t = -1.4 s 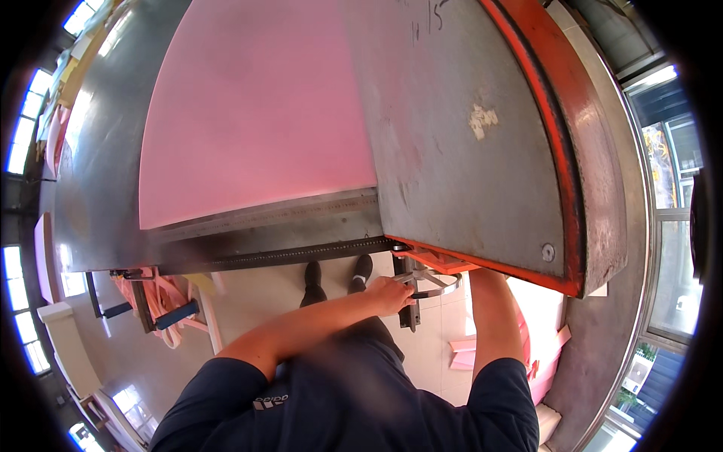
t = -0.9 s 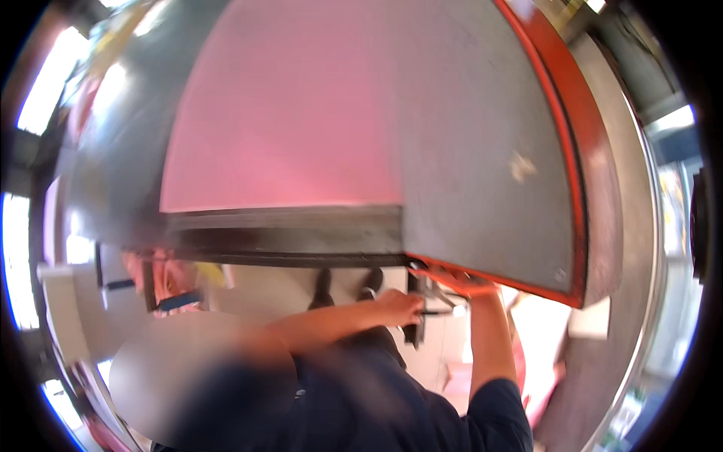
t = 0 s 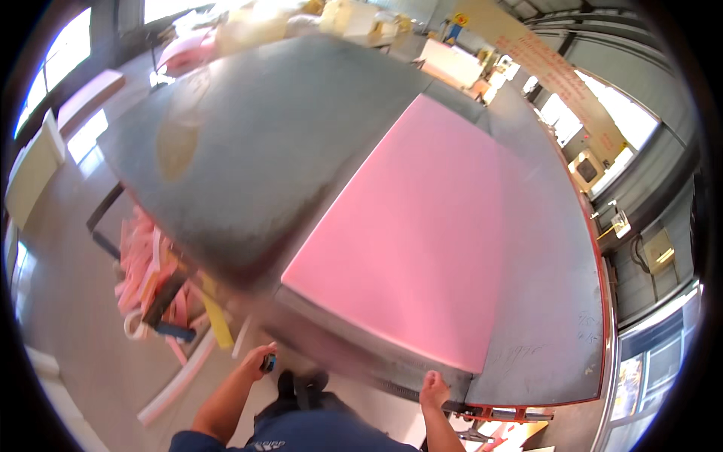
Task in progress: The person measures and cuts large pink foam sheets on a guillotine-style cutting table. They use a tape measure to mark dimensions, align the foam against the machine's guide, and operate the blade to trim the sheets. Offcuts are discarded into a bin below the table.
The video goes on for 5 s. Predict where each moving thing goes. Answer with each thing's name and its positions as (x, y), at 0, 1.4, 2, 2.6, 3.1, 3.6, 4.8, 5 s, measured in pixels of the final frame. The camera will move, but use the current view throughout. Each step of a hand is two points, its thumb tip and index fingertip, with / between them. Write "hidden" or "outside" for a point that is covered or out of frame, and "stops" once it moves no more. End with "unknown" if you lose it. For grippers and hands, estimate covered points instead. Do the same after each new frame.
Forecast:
large pink foam sheet: (416, 220) (436, 216) (431, 207) (422, 206) (422, 215) (429, 217) (436, 213) (436, 215)
small tape measure: (268, 363) (243, 224) stops
left hand: (276, 346)/(277, 352) (305, 251)/(313, 237) (312, 246)/(323, 234) (316, 235)/(324, 225) (313, 242)/(321, 230) (316, 246)/(325, 234) (320, 232)/(327, 224) (318, 232)/(327, 224)
right hand: (431, 377)/(432, 377) (365, 309)/(387, 302) (367, 305)/(389, 298) (371, 293)/(391, 285) (369, 301)/(389, 292) (371, 304)/(392, 296) (361, 302)/(385, 295) (363, 302)/(386, 294)

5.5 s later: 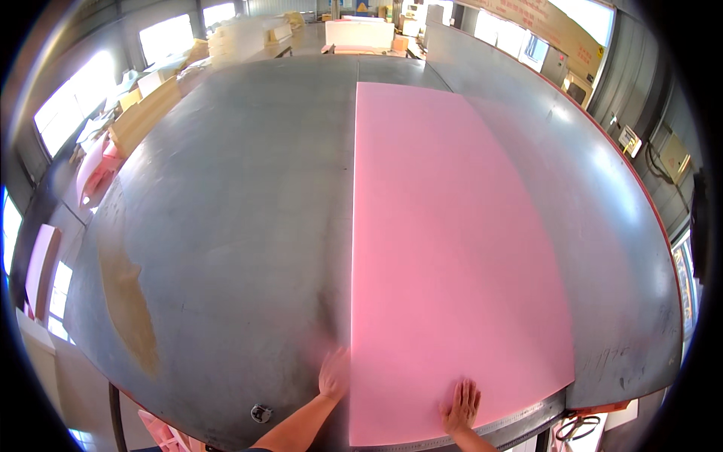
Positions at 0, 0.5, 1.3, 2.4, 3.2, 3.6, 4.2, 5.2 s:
large pink foam sheet: (450, 232) (449, 233) (448, 234) (449, 237) (446, 228) (449, 237) (445, 249) (444, 246)
left hand: (348, 366)/(350, 352) (347, 365)/(349, 351) (342, 359)/(344, 345) (345, 356)/(347, 342) (344, 353)/(347, 338) stops
right hand: (442, 406)/(461, 385) (441, 406)/(460, 384) (437, 401)/(457, 380) (439, 400)/(458, 377) (433, 430)/(449, 412) (432, 427)/(449, 411) (432, 429)/(451, 412) (445, 426)/(456, 409)

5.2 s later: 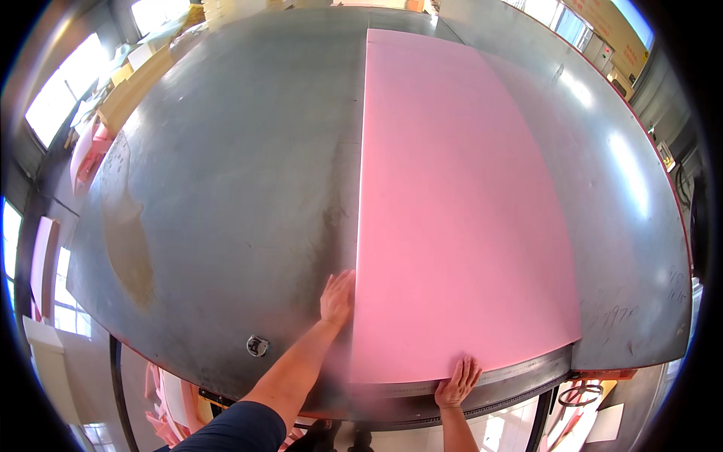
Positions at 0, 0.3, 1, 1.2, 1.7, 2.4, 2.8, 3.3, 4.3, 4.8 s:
large pink foam sheet: (458, 181) (454, 180) (443, 169) (453, 172) (453, 167) (458, 165) (456, 164) (455, 159) (454, 156) (456, 167)
sliding metal cutting table: (305, 164) (303, 159) (286, 143) (292, 145) (295, 140) (295, 138) (294, 134) (298, 131) (300, 123) (301, 122)
left hand: (350, 287)/(354, 272) (343, 282)/(348, 267) (321, 262)/(330, 246) (325, 259)/(335, 245) (324, 255)/(336, 241) (324, 244)/(334, 233) (322, 237)/(331, 227) (328, 240)/(338, 227) (327, 216)/(334, 205) (325, 204)/(334, 194)
right hand: (449, 378)/(462, 360) (445, 376)/(458, 357) (431, 359)/(442, 339) (433, 358)/(444, 339) (433, 355)/(445, 335) (433, 350)/(444, 329) (431, 346)/(442, 325) (433, 345)/(444, 326) (431, 330)/(443, 307) (430, 323)/(443, 297)

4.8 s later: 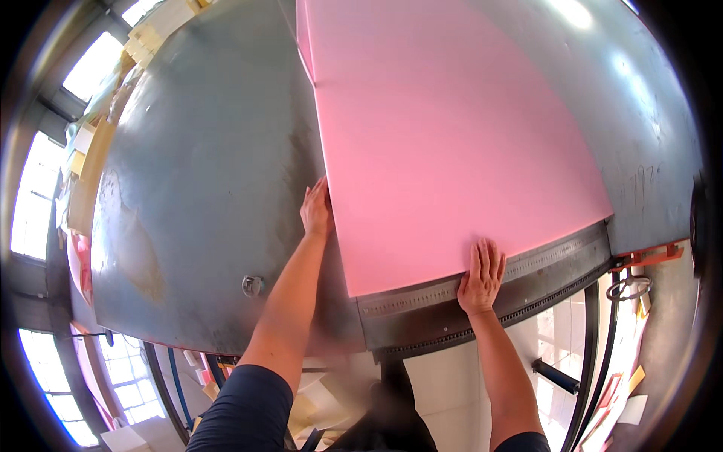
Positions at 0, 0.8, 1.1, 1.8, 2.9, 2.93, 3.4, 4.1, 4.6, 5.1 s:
large pink foam sheet: (441, 102) (455, 145) (458, 151) (461, 170) (463, 188) (462, 188) (462, 194) (458, 201) (462, 206) (448, 182)
long pink foam strip: (304, 45) (304, 45) (304, 45) (304, 45) (313, 133) (313, 133) (313, 140) (312, 140) (309, 131) (306, 168)
sliding metal cutting table: (260, 119) (265, 153) (268, 157) (269, 177) (270, 197) (269, 198) (268, 212) (269, 223) (273, 209) (227, 206)
left hand: (320, 192)/(325, 177) (329, 255)/(329, 237) (332, 253)/(333, 236) (332, 249)/(331, 232) (327, 245)/(327, 229) (327, 245)/(327, 229) (327, 246)/(329, 232) (317, 239)/(314, 222) (295, 236)/(299, 225) (267, 268)/(255, 262)

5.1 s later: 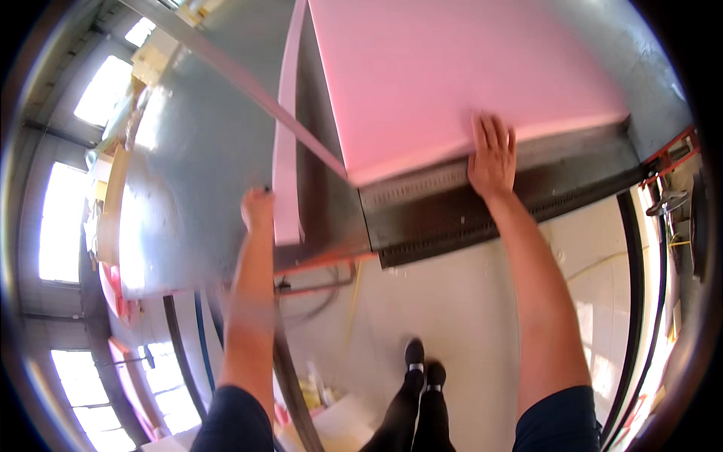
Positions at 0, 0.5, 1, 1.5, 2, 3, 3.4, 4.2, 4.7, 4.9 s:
large pink foam sheet: (446, 51) (434, 24) (437, 44) (427, 44) (417, 43) (386, 38) (375, 31) (407, 2) (415, 10) (425, 13)
sliding metal cutting table: (243, 90) (250, 105) (242, 134) (244, 145) (244, 116) (246, 111) (244, 93) (250, 72) (234, 99) (232, 105)
left hand: (285, 188)/(273, 185) (340, 278)/(330, 283) (340, 265)/(333, 277) (339, 263)/(334, 278) (338, 267)/(330, 282) (333, 243)/(328, 256) (337, 246)/(334, 256) (361, 304)/(353, 307) (385, 360)/(374, 351) (388, 377)/(378, 364)
right hand: (492, 153)/(491, 118) (495, 156)/(491, 119) (504, 140)/(495, 108) (507, 142)/(496, 109) (503, 155)/(492, 119) (414, 111)/(424, 93) (414, 121)/(421, 100) (426, 146)/(438, 122) (456, 197)/(468, 161) (467, 210)/(479, 172)

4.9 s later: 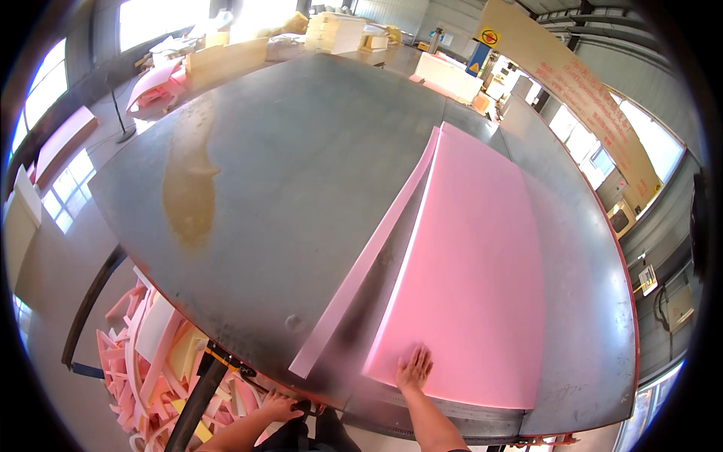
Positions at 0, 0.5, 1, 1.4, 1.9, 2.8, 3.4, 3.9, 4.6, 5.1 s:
large pink foam sheet: (472, 254) (477, 281) (470, 326) stops
long pink foam strip: (374, 243) (373, 242) (357, 287) (242, 316) (201, 332) hidden (115, 393) hidden hidden hidden
small tape measure: (295, 323) (295, 323) (295, 323) (295, 323) (295, 323) (295, 323) (281, 398) hidden hidden outside
sliding metal cutting table: (333, 203) (255, 248) stops
left hand: (301, 413)/(295, 402) (303, 386)/(291, 369) outside/(260, 449) unknown
right hand: (400, 361)/(420, 348) (385, 385)/(406, 372) (333, 406)/(352, 380) (285, 355)/(272, 343) (105, 424)/(112, 420) (185, 394)/(196, 369) (255, 418)/(249, 400) (271, 438)/(266, 421) (256, 446)/(255, 430) outside

